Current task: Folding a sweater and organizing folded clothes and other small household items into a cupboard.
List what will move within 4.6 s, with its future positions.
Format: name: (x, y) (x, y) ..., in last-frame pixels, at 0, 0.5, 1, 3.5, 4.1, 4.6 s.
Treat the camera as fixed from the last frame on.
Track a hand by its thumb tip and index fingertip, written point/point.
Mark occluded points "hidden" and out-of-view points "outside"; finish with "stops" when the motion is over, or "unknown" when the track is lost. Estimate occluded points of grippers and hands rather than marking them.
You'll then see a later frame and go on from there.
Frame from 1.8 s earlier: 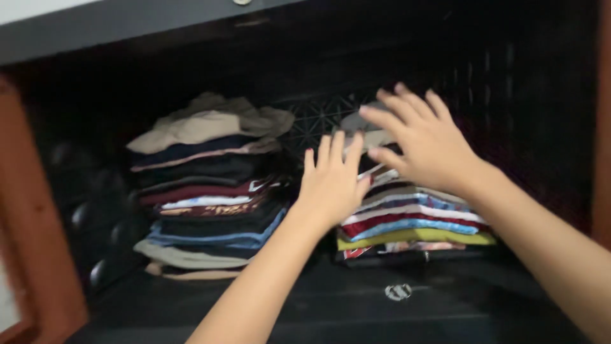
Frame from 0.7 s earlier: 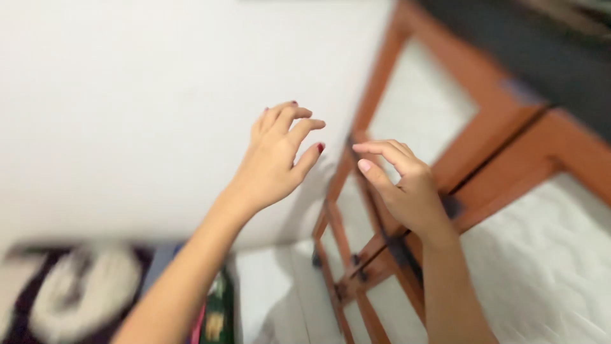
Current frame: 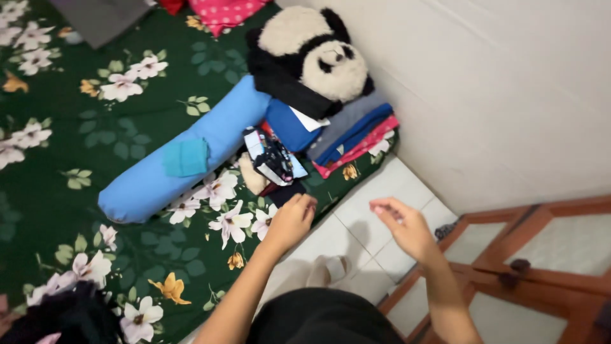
folded navy sweater: (286, 193) (286, 193) (286, 193) (287, 194) (268, 178) (264, 154)
left hand: (313, 208)/(315, 204) (226, 258)/(230, 251) (204, 247)/(207, 243) (281, 243)/(282, 241) (282, 228)/(287, 227) (244, 170)/(258, 159)
right hand: (379, 209)/(373, 204) (305, 219)/(301, 216) (301, 191)/(299, 190) (295, 186)/(303, 173) (274, 178)/(274, 178) (285, 183)/(287, 169)

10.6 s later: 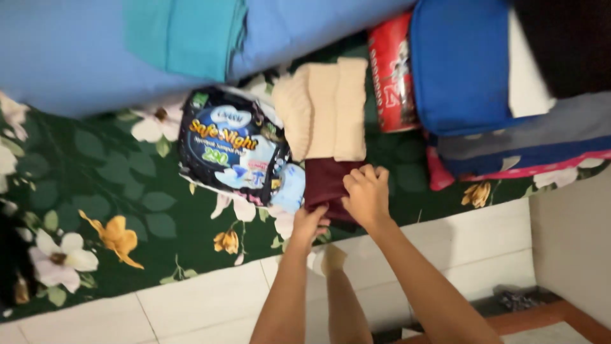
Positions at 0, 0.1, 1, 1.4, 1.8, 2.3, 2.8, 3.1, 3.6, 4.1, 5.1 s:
folded maroon cloth: (332, 186) (340, 185) (401, 185) (450, 201) (442, 206) (437, 207) (436, 208) (432, 210) (450, 210) (426, 219) (345, 170)
small black cloth: hidden (380, 195) (347, 204) (354, 207) (351, 209) (354, 175) (355, 174) (369, 187) (551, 210) (353, 194) hidden
left hand: (324, 211)/(324, 214) (327, 208)/(331, 205) (339, 213)/(329, 212) (337, 198)/(342, 199) (338, 227)/(335, 229) (335, 178)/(333, 170) (344, 184)/(345, 177) (363, 220)/(371, 210) (442, 280)/(460, 242) (332, 252)/(341, 239) (333, 183)/(336, 179)
right hand: (346, 199)/(347, 190) (343, 215)/(341, 204) (410, 199)/(414, 188) (451, 213)/(461, 201) (446, 218)/(453, 208) (442, 219)/(448, 209) (441, 220)/(445, 211) (440, 222)/(442, 213) (448, 229)/(449, 218) (432, 230)/(433, 224) (356, 209)/(350, 165)

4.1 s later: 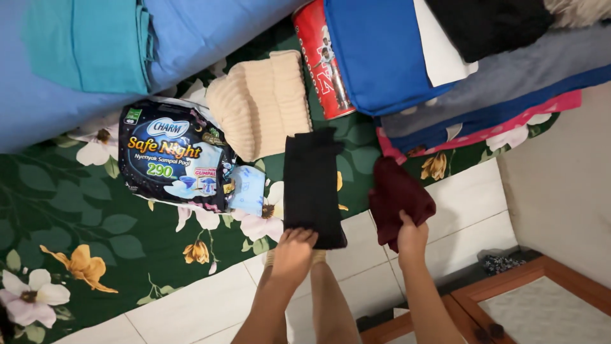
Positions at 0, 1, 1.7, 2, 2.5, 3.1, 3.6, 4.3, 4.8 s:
folded maroon cloth: (399, 201) (313, 163) (357, 161) (360, 156) (417, 171) hidden hidden hidden hidden
small black cloth: (313, 189) hidden (338, 182) (340, 175) (376, 183) hidden hidden hidden hidden
cream knit beanie: (259, 104) (259, 104) (273, 98) (283, 99) (291, 121) hidden hidden hidden hidden
left hand: (308, 248)/(315, 235) (304, 179)/(307, 174) (275, 114)/(251, 103) (281, 114)/(258, 106) (294, 134)/(282, 117) outside unknown
right hand: (403, 211)/(405, 205) (325, 202)/(310, 160) (358, 192)/(360, 188) (355, 190)/(361, 182) (386, 201)/(377, 197) unknown

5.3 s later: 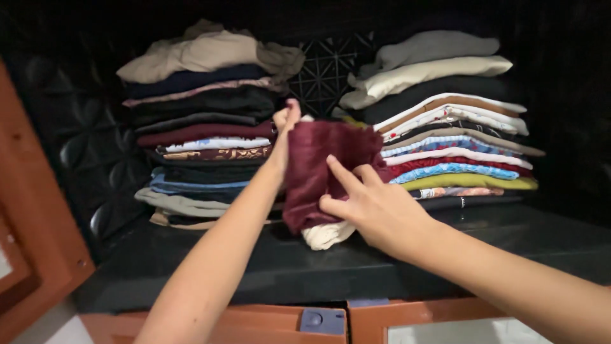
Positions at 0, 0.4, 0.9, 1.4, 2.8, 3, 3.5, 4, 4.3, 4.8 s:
folded maroon cloth: (329, 172) (324, 139) (322, 131) (321, 135) (313, 136) (318, 134) (318, 134) hidden hidden hidden
cream knit beanie: (327, 234) (310, 194) (311, 173) (311, 152) (311, 152) (311, 152) (311, 152) hidden hidden hidden
left hand: (288, 102)/(306, 114) (326, 155)/(328, 147) (316, 185)/(317, 179) (318, 190)/(317, 187) (319, 202)/(314, 201) (317, 196)/(312, 195) (313, 195)/(316, 175) (299, 286)/(292, 260) unknown
right hand: (357, 217)/(320, 197) (338, 194)/(324, 171) (323, 165)/(318, 142) (317, 146)/(318, 127) (321, 151)/(309, 132) (321, 169)/(318, 162) (323, 194)/(316, 187) (285, 185)/(267, 169) outside unknown

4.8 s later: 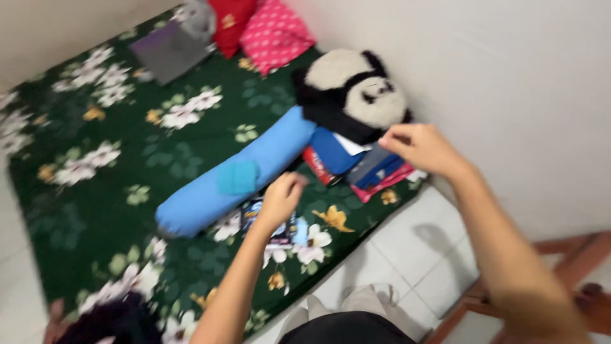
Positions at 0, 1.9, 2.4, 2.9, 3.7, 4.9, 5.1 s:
blue zip pouch: (332, 151) (330, 148) (328, 144) (312, 158) (260, 180) (287, 203) (278, 152)
white envelope: (352, 144) (354, 148) (350, 145) (326, 142) (279, 135) (224, 199) (272, 195)
right hand: (385, 142)/(388, 146) (352, 161)/(361, 160) (347, 151)/(349, 154) (338, 165)/(339, 164) (297, 179)/(303, 168) (318, 184)/(313, 184) (322, 171)/(314, 170)

